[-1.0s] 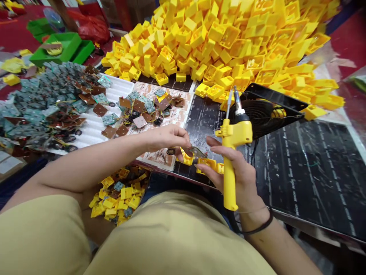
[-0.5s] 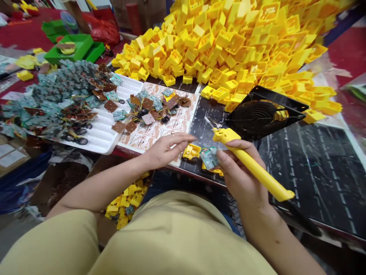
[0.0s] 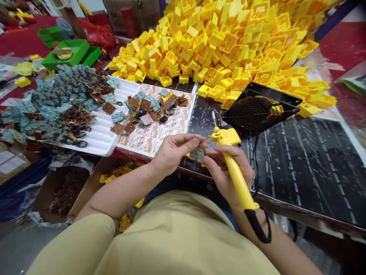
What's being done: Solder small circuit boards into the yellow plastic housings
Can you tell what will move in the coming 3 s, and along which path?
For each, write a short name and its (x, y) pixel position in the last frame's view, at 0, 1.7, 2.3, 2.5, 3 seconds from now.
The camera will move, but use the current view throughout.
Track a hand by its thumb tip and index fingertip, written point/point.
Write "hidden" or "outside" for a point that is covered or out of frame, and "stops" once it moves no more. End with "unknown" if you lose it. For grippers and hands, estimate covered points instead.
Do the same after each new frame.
yellow soldering gun: (232, 159) (245, 183) (237, 183) (247, 185) (251, 182)
left hand: (206, 138)/(204, 142) (186, 146)/(184, 148) (186, 147)/(185, 147) (186, 147)/(185, 148) (186, 151)/(185, 154)
right hand: (203, 159)/(214, 150) (235, 180)/(240, 162) (229, 182)/(236, 182) (244, 185)/(244, 185) (240, 185)/(243, 167)

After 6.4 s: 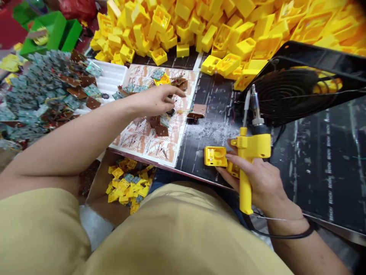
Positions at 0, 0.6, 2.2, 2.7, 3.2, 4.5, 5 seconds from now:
yellow soldering gun: (248, 154) (250, 156) (232, 160) (262, 176) (306, 200) (280, 220) (270, 206)
yellow plastic housing: (216, 157) (216, 157) (216, 157) (216, 157) (216, 157) (199, 162) (199, 163)
small green circuit board: hidden hidden (165, 153) hidden hidden hidden (180, 157)
left hand: (172, 105)/(182, 98) (172, 122)/(167, 122) (158, 157)/(166, 149) (181, 151)/(181, 154) (189, 153)/(189, 155) (191, 152)/(188, 153) (180, 163)/(180, 164)
right hand: (220, 164)/(226, 157) (221, 166)/(229, 156) (203, 177)/(208, 162) unknown

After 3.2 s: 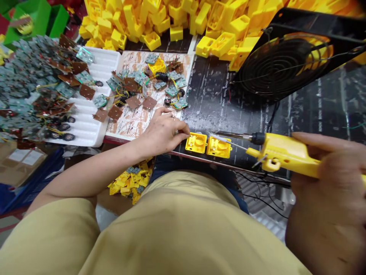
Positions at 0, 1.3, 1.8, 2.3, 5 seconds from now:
yellow soldering gun: (297, 159) (273, 179) (264, 170) (272, 181) hidden
left hand: (186, 135)/(187, 137) (188, 132)/(185, 135) (178, 143)/(178, 145) (184, 144)/(182, 148) (181, 144)/(182, 147)
right hand: (306, 153)/(305, 130) (247, 190)/(254, 177) (255, 173)/(273, 147) (259, 186)/(261, 171) unknown

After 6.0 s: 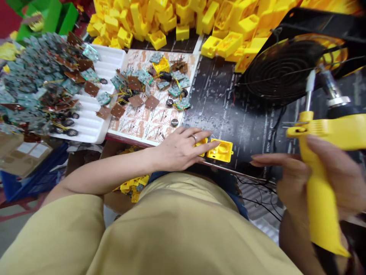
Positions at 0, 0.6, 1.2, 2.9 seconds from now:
yellow soldering gun: (317, 151) (257, 143) (234, 130) (265, 182)
yellow plastic housing: (220, 150) (220, 150) (201, 141) (200, 141)
left hand: (201, 158)/(212, 141) (199, 103)/(196, 100) (188, 136)/(192, 129) (193, 132)/(190, 133)
right hand: (272, 160)/(297, 140) (219, 168)/(229, 150) (203, 157)/(207, 138) (257, 190)/(261, 178)

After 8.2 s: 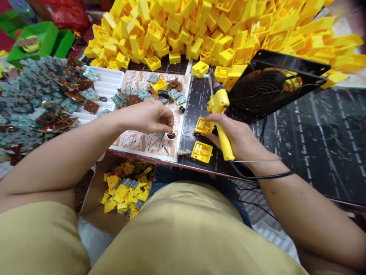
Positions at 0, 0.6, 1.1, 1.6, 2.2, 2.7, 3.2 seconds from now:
yellow soldering gun: (220, 116) (280, 154) (281, 173) (254, 177) (273, 173) (275, 170) (271, 168)
yellow plastic housing: (204, 126) (203, 140) (202, 140) (204, 140) (203, 140) (200, 139) (199, 139)
small green circuit board: (161, 135) (180, 143) hidden hidden hidden hidden hidden
left hand: (168, 130)/(168, 132) (189, 135)/(189, 136) (189, 137)/(190, 138) (188, 138)/(190, 140) (189, 137)/(189, 139) (195, 129)/(193, 131) (192, 131)/(193, 132)
right hand: (207, 134)/(204, 123) (253, 171)/(256, 158) (272, 171)/(281, 148) (243, 181)/(248, 180) (258, 182)/(260, 172) (261, 175)/(279, 150) (258, 169)/(264, 152)

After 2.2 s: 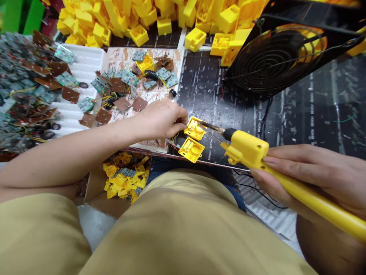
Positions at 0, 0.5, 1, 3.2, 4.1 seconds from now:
black fume fan: (283, 52) (283, 52) (283, 52) (283, 52) (354, 106)
left hand: (179, 126)/(180, 127) (185, 116)/(184, 118) (182, 118)/(184, 119) (215, 20)/(199, 35) outside
right hand: (251, 174)/(253, 163) (255, 165)/(278, 137) (252, 159)/(260, 140) unknown

